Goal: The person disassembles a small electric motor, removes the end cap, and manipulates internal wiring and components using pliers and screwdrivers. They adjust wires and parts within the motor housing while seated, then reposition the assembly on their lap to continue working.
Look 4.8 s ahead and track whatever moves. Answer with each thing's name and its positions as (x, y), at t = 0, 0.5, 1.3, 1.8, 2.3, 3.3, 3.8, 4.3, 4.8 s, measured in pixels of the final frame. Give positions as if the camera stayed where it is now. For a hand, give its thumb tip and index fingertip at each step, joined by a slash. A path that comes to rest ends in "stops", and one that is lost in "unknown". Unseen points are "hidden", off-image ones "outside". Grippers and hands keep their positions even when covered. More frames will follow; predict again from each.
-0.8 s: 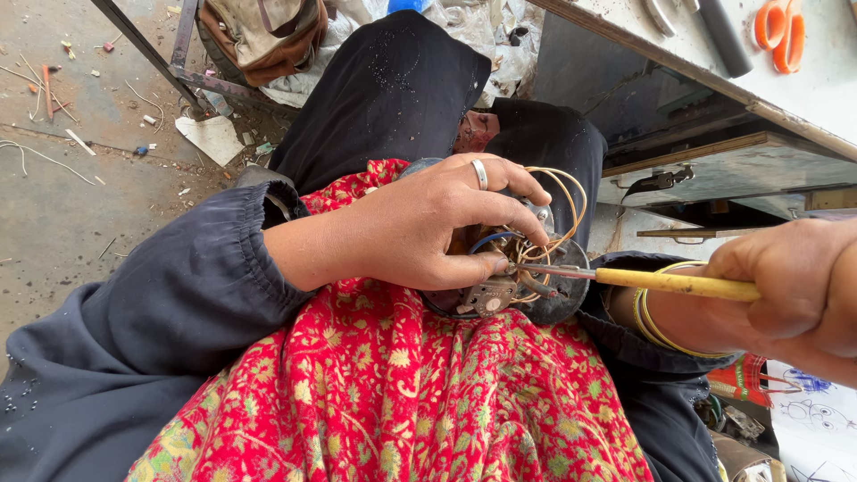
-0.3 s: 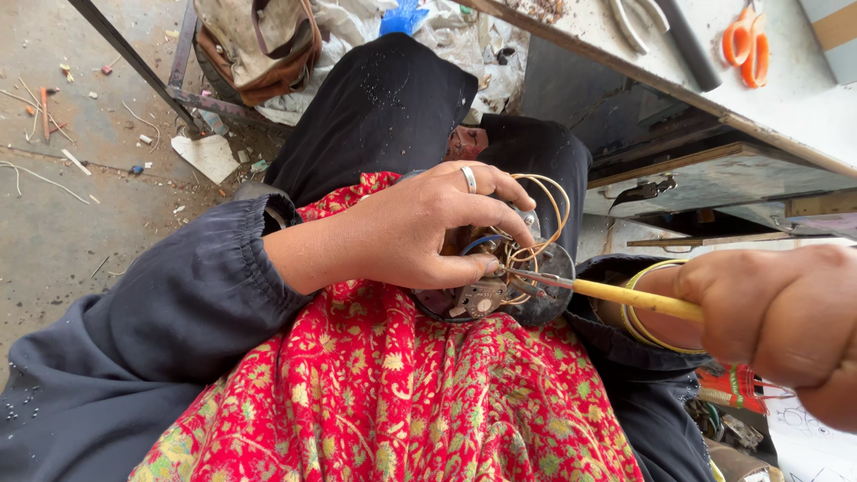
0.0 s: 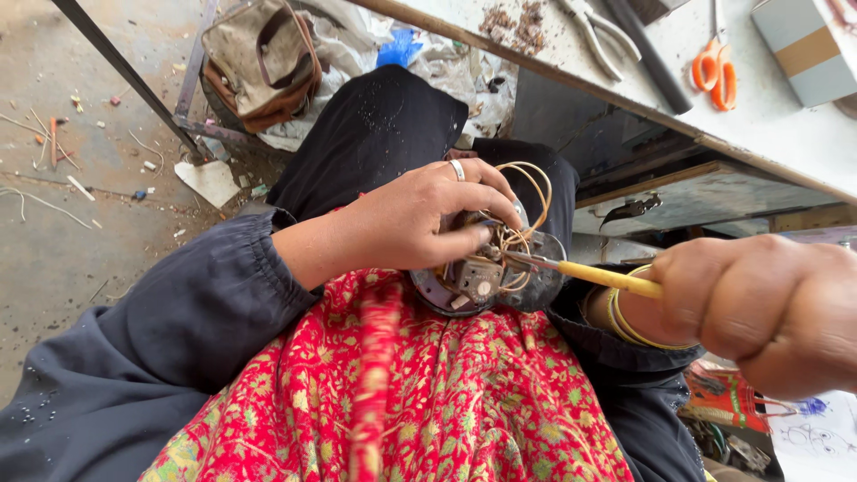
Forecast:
small electric motor with wires: (482, 261) (496, 233) (520, 160) (490, 149) (485, 202) (486, 221) (489, 234) stops
long yellow screwdriver with green handle: (643, 287) outside (753, 187) (733, 192) (709, 238) (738, 251) (753, 271) (748, 271) (769, 236)
left hand: (482, 239)/(515, 227) (495, 200)/(519, 160) (526, 107)/(543, 80) (494, 107)/(505, 81) (484, 171)/(507, 144) (520, 209)/(536, 200) (524, 224)/(542, 217) (523, 220)/(538, 216) (519, 216)/(532, 207)
right hand: (846, 406)/(803, 381) outside outside/(854, 240) outside/(826, 243) (778, 237)/(686, 230) (759, 229)/(705, 213) (766, 249)/(739, 213) (740, 246)/(723, 212) outside

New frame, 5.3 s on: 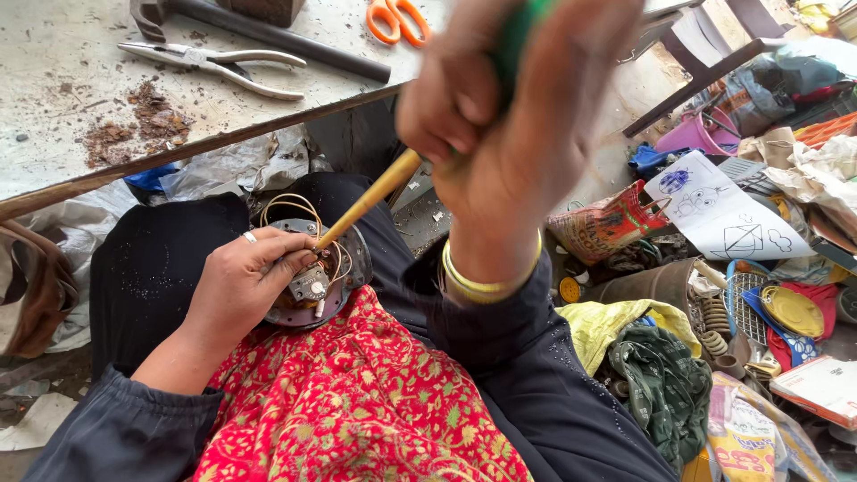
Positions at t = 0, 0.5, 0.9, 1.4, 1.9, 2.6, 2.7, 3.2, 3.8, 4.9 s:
small electric motor with wires: (311, 278) (314, 281) (327, 279) (328, 276) (327, 273) (324, 273) (324, 273) (326, 268) (317, 273) (322, 266)
long yellow screwdriver with green handle: (398, 173) (393, 137) (368, 156) (353, 168) (392, 155) (397, 157) (400, 158) (394, 153) (374, 155) (383, 143)
left hand: (308, 259)/(311, 242) (305, 259)/(303, 242) (321, 258)/(324, 239) (333, 255)/(326, 245) (329, 250)/(329, 234) (327, 249)/(330, 234) (328, 250)/(331, 234) (325, 245)/(329, 231) (307, 255)/(308, 238) (325, 249)/(326, 234)
right hand: (590, 20)/(520, 24) (495, 31)/(417, 126) unknown

